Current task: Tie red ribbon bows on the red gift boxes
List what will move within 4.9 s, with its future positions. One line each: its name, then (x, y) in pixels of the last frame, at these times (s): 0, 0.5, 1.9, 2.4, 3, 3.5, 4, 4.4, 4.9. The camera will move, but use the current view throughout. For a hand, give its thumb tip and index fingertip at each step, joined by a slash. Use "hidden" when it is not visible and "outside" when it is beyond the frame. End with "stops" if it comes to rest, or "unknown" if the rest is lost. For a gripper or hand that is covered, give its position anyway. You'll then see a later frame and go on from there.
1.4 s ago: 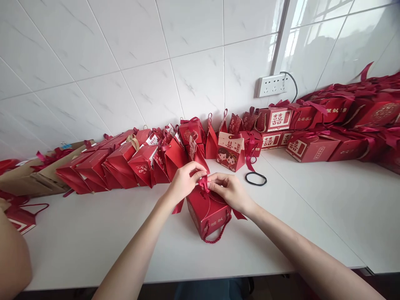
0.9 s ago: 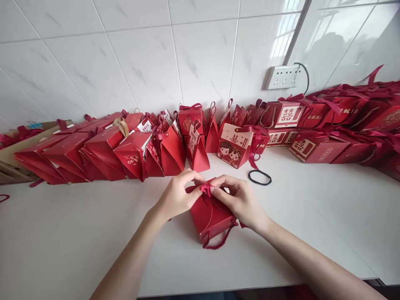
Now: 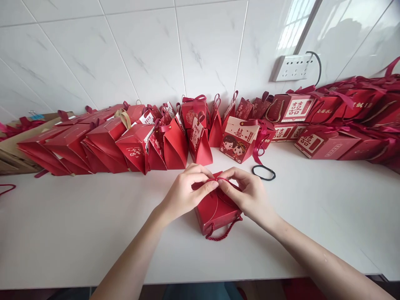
red gift box with petal flaps and ribbon: (217, 208) (218, 210) (219, 209) (222, 211) (222, 209) (225, 210) (231, 213) (231, 213) (231, 209)
left hand: (218, 182)/(213, 193) (214, 183)/(216, 198) (196, 202)/(201, 212) (207, 192)/(202, 205) (201, 193)/(198, 215) (204, 195)/(207, 213) (212, 196)/(214, 213) (209, 198)/(213, 212) (209, 194)/(209, 211)
right hand: (218, 179)/(216, 184) (219, 178)/(220, 181) (235, 188)/(237, 197) (231, 211)/(256, 206) (231, 202)/(237, 202) (233, 189)/(236, 189) (230, 203)/(225, 201) (230, 206)/(226, 202) (241, 208)/(265, 211)

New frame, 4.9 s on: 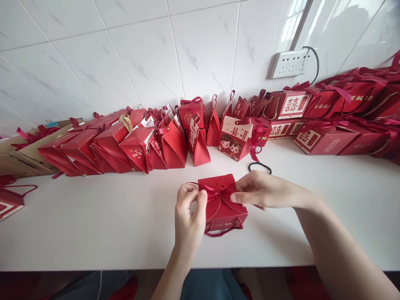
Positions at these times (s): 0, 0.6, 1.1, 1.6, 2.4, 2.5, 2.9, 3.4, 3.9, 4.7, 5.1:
red gift box with petal flaps and ribbon: (221, 203) (216, 200) (217, 200) (218, 200) (215, 184) (215, 184) (215, 187) (214, 186) stops
left hand: (202, 190)/(202, 204) (196, 190)/(196, 207) (196, 190)/(193, 208) (211, 199)/(197, 191) (203, 167)/(204, 158) (204, 173)/(208, 162) (204, 178)/(221, 175) (212, 177)/(219, 173) (208, 176)/(219, 176) (210, 176)/(215, 177) (209, 175)/(213, 176)
right hand: (230, 201)/(253, 204) (235, 195)/(250, 202) (241, 196)/(254, 199) (248, 153)/(245, 172) (228, 158)/(227, 160) (227, 164)/(230, 171) (229, 172)/(250, 179) (232, 177)/(247, 188) (230, 179)/(244, 191) (232, 184)/(250, 188) (239, 194)/(251, 206)

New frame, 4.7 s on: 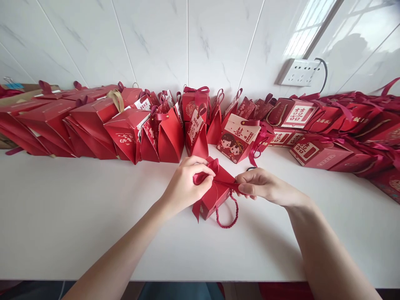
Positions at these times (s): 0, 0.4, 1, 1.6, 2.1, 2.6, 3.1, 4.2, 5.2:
red gift box with petal flaps and ribbon: (212, 188) (211, 187) (213, 187) (212, 188) (212, 188) (213, 190) (213, 191) (213, 216) (206, 258)
left hand: (210, 176)/(215, 179) (209, 175)/(214, 176) (210, 175)/(214, 175) (212, 174)/(215, 177) (212, 173)/(215, 175) (206, 175)/(215, 180) (210, 177)/(217, 178) (206, 180)/(194, 191) (75, 244)/(98, 235)
right hand: (235, 188)/(254, 195) (247, 202)/(253, 216) (188, 220)/(185, 251) (246, 237)/(255, 272) (242, 236)/(251, 270) (241, 234)/(252, 265) (244, 243)/(262, 275) (221, 179)/(237, 196) (229, 206)/(229, 232)

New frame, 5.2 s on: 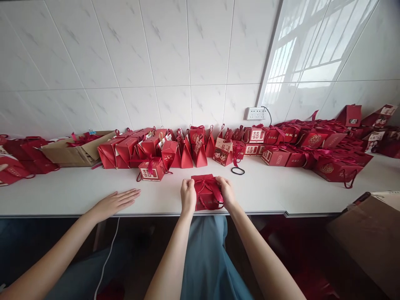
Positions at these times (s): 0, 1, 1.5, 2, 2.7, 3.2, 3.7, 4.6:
red gift box with petal flaps and ribbon: (207, 193) (206, 188) (206, 185) (206, 187) (205, 187) (204, 181) (210, 177) (232, 176)
left hand: (162, 179)/(164, 183) (193, 176)/(185, 190) (196, 177)/(187, 186) (191, 181)/(190, 193) (189, 176)/(190, 190) (201, 178)/(202, 179) (212, 187)/(216, 182) (213, 172)/(215, 171)
right hand: (215, 173)/(216, 184) (216, 174)/(226, 189) (215, 174)/(224, 188) (218, 178)/(225, 192) (227, 191)/(221, 176) (208, 197)/(217, 169) (211, 192)/(225, 164) (235, 191)/(251, 165)

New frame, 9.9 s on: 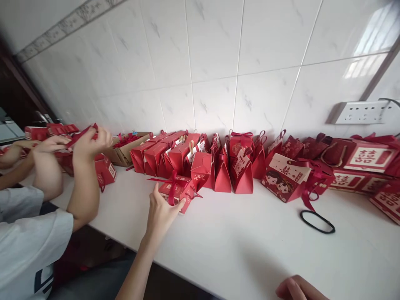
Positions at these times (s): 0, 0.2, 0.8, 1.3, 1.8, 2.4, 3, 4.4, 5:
red gift box with gold characters and ribbon: (177, 193) (189, 208) (271, 256) (267, 257) (291, 268) (270, 261) (253, 254) (259, 251) (252, 246)
left hand: (181, 198)/(156, 183) (194, 222)/(161, 197) (223, 261)/(215, 240) (230, 236)/(223, 260) (188, 209)/(178, 227) (273, 267)/(257, 241) (246, 253)/(254, 226) (253, 238)/(255, 240) (233, 209)/(234, 212)

